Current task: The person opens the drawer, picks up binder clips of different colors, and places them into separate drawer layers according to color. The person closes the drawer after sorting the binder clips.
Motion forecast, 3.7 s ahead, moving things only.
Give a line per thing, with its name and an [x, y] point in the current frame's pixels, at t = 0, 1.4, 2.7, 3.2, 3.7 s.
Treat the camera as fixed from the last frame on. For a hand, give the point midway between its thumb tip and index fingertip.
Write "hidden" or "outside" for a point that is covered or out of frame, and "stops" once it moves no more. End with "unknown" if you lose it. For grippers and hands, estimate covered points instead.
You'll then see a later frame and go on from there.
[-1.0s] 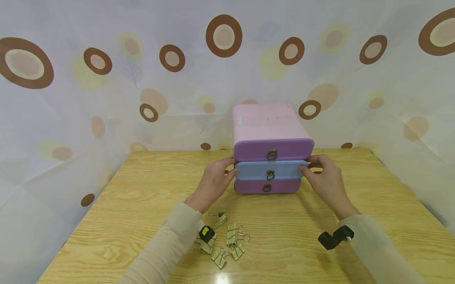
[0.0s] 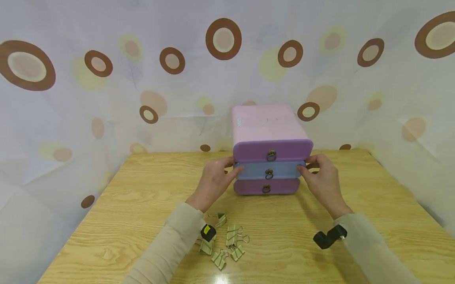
left hand: [246, 164] [245, 161] [249, 143] stops
right hand: [303, 164] [304, 161] [277, 195] [271, 195] [271, 196]

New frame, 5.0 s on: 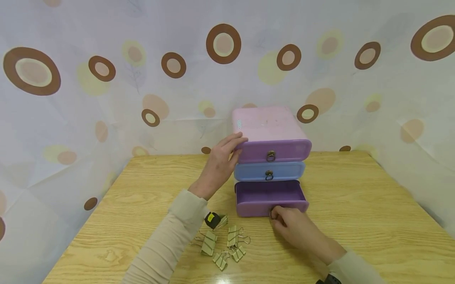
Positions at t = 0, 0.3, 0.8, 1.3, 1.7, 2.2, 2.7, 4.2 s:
large yellow binder clip: [234, 237] [234, 237] [234, 237] [234, 237] [234, 237] [234, 237] [235, 241] [246, 246]
right hand: [276, 217] [277, 222] [278, 230] [277, 232] [269, 227] [243, 228] [242, 235] [252, 236]

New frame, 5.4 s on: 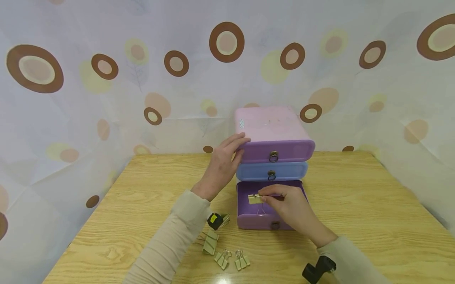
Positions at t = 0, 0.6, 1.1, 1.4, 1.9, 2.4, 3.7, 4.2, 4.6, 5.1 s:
large yellow binder clip: [256, 200] [259, 204] [259, 209] stops
small yellow binder clip: [242, 260] [242, 260] [242, 260] [242, 260] [242, 260] [242, 260] [241, 261] [243, 258] [247, 255] [249, 251]
right hand: [264, 194] [265, 196] [266, 202] [266, 202] [266, 195] [262, 209] [244, 250] [248, 250] [251, 247] [252, 243]

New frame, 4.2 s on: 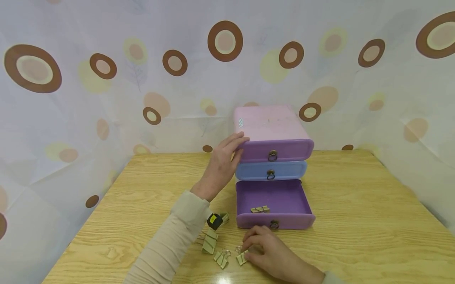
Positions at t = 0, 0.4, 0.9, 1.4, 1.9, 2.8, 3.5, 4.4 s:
small yellow binder clip: [242, 257] [245, 254] [247, 250] [252, 234] [263, 210] [274, 205] [277, 209] hidden
right hand: [247, 250] [250, 246] [251, 242] [257, 227] [268, 205] [279, 197] [277, 203] [277, 204]

